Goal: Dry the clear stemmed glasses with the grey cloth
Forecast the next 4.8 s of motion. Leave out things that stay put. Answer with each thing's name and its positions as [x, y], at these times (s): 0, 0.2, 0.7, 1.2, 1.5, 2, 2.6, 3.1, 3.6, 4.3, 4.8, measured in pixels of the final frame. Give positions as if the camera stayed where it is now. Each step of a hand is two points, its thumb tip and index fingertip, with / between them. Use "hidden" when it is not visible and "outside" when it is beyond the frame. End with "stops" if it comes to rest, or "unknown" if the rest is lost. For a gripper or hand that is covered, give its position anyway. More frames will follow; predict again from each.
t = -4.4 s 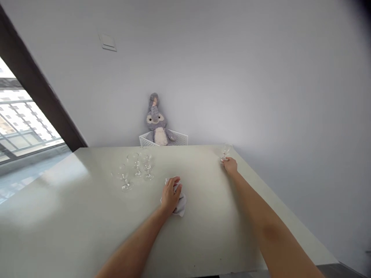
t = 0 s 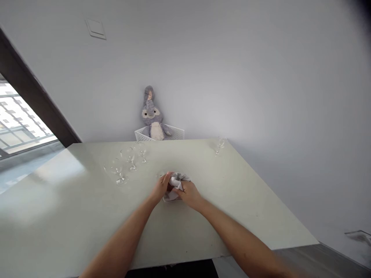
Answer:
grey cloth: [176, 186] [178, 192] [181, 185] [185, 183] [185, 170] [188, 179] [178, 182] [186, 182] [190, 195] [183, 185] [184, 204]
clear stemmed glass: [173, 180] [173, 173] [178, 176] [180, 175] [171, 169] [183, 181] [178, 172] [181, 174] [177, 180] [169, 180] [178, 186]
left hand: [171, 173]/[177, 173] [176, 179]/[177, 169] [172, 177]/[175, 172] [171, 180]/[172, 173] [163, 177]/[164, 172] [178, 187]/[178, 183] [174, 180]/[173, 167] [182, 185]/[179, 173] [165, 176]/[173, 169] [176, 185]/[164, 171] [184, 192]/[173, 174]
right hand: [174, 187]/[174, 187] [184, 173]/[181, 178] [179, 180]/[179, 183] [190, 177]/[187, 178] [183, 180]/[181, 173] [188, 171]/[185, 175] [185, 174]/[179, 173] [183, 178]/[183, 177] [185, 187]/[182, 189] [182, 176]/[180, 180] [179, 184]/[178, 178]

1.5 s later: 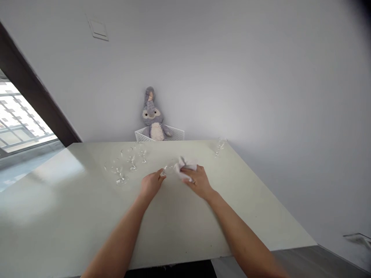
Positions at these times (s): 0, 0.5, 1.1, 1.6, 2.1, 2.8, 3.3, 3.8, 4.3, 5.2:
grey cloth: [185, 170] [188, 179] [179, 182] [186, 182] [190, 195] [183, 186] [184, 204] [183, 202] [183, 202] [177, 197]
clear stemmed glass: [171, 169] [184, 181] [179, 172] [181, 174] [177, 180] [169, 180] [179, 186] [212, 156] [211, 149] [211, 148]
left hand: [163, 177]/[164, 172] [178, 187]/[178, 184] [174, 181]/[173, 168] [182, 185]/[180, 173] [166, 176]/[173, 169] [177, 185]/[164, 171] [184, 192]/[173, 174] [180, 183]/[177, 171] [177, 179]/[174, 170] [148, 162]/[142, 162]
right hand: [184, 181]/[181, 173] [188, 172]/[185, 176] [185, 174]/[179, 173] [183, 178]/[183, 178] [185, 188]/[182, 189] [182, 176]/[180, 180] [179, 184]/[178, 179] [208, 161]/[207, 162] [209, 154]/[208, 154] [182, 179]/[180, 182]

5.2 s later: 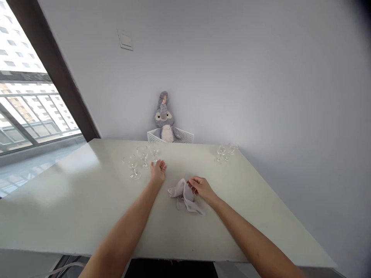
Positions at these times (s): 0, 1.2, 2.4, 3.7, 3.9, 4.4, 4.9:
grey cloth: [185, 196] [205, 184] [189, 188] [195, 188] [198, 190] [198, 186] [201, 183]
clear stemmed glass: [155, 157] [178, 164] [188, 174] [196, 176] [197, 178] [197, 175] [198, 182]
left hand: [160, 160]/[154, 160] [175, 164]/[174, 162] [186, 173]/[190, 173] [189, 180]/[191, 174] [191, 184]/[191, 178] [191, 182]/[192, 175] [190, 186]/[190, 188]
right hand: [191, 179]/[189, 183] [216, 169]/[210, 171] [190, 193]/[187, 184] [199, 183]/[195, 184] [202, 187]/[199, 188] [202, 180]/[197, 181] [204, 185]/[201, 189]

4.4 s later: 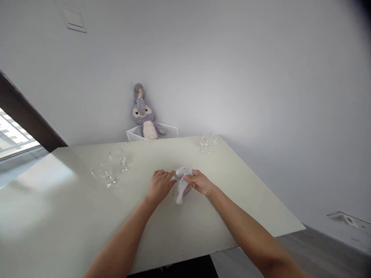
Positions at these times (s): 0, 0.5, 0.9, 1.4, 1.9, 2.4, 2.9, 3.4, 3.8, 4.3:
grey cloth: [183, 184] [186, 179] [192, 161] [190, 173] [178, 171] [181, 175] [190, 170] [178, 177] [178, 178] [180, 182]
clear stemmed glass: [179, 174] [179, 181] [168, 167] [187, 181] [177, 170] [173, 172] [172, 176] [169, 178] [169, 179] [172, 183]
left hand: [176, 180]/[176, 173] [174, 185]/[176, 187] [166, 172]/[168, 174] [180, 185]/[181, 179] [173, 180]/[175, 170] [181, 180]/[174, 170] [169, 174]/[161, 167] [168, 174]/[160, 168] [166, 173]/[158, 167] [178, 182]/[168, 169]
right hand: [186, 177]/[182, 179] [189, 182]/[186, 186] [192, 173]/[184, 164] [191, 165]/[189, 174] [184, 174]/[176, 172] [181, 178]/[180, 177] [188, 169]/[187, 173] [181, 173]/[178, 172] [182, 172]/[179, 173] [181, 174]/[179, 177]

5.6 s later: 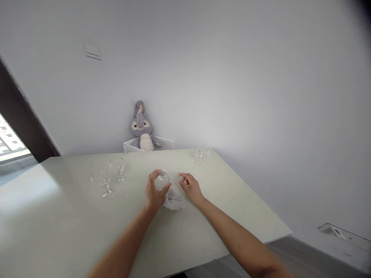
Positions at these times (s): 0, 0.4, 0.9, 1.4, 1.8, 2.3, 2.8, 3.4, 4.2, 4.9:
grey cloth: [173, 200] [173, 200] [173, 200] [173, 200] [173, 200] [164, 205] [179, 189] [191, 172] [173, 197] [170, 200]
clear stemmed glass: [163, 181] [184, 167] [190, 156] stops
clear stemmed glass: [121, 170] [121, 170] [121, 170] [121, 170] [121, 170] [119, 168] [146, 172] [157, 178] [165, 185] [166, 185]
left hand: [170, 184]/[158, 171] [176, 188]/[168, 173] [171, 185]/[168, 176] [163, 180]/[160, 174] [123, 171]/[111, 178] [109, 169]/[117, 168] [140, 171]/[142, 172] [159, 181]/[153, 172] [169, 186]/[167, 179] [172, 191]/[169, 178]
right hand: [179, 183]/[176, 178] [182, 173]/[180, 175] [190, 162]/[188, 163] [189, 166]/[187, 166] [178, 186]/[175, 188] [167, 226]/[171, 208] [184, 179]/[183, 180] [188, 177]/[193, 169] [174, 193]/[175, 177] [170, 198]/[167, 185]

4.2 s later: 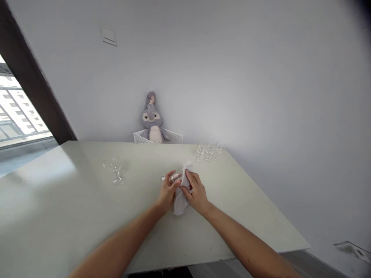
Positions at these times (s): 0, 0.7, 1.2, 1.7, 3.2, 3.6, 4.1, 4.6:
grey cloth: [182, 192] [178, 193] [177, 200] [181, 196] [186, 194] [194, 172] [184, 175] [187, 181]
clear stemmed glass: [174, 178] [175, 178] [174, 182] [177, 181] [183, 182] [180, 177] [180, 183] [184, 176]
left hand: [178, 180]/[176, 172] [181, 185]/[179, 172] [176, 179]/[179, 177] [178, 181]/[180, 174] [175, 184]/[179, 177] [172, 181]/[172, 174] [176, 187]/[173, 191] [177, 183]/[176, 171]
right hand: [183, 187]/[185, 171] [179, 191]/[176, 179] [179, 194]/[175, 190] [182, 191]/[180, 190] [188, 184]/[184, 185] [198, 179]/[189, 176] [184, 187]/[177, 179] [195, 173]/[189, 174]

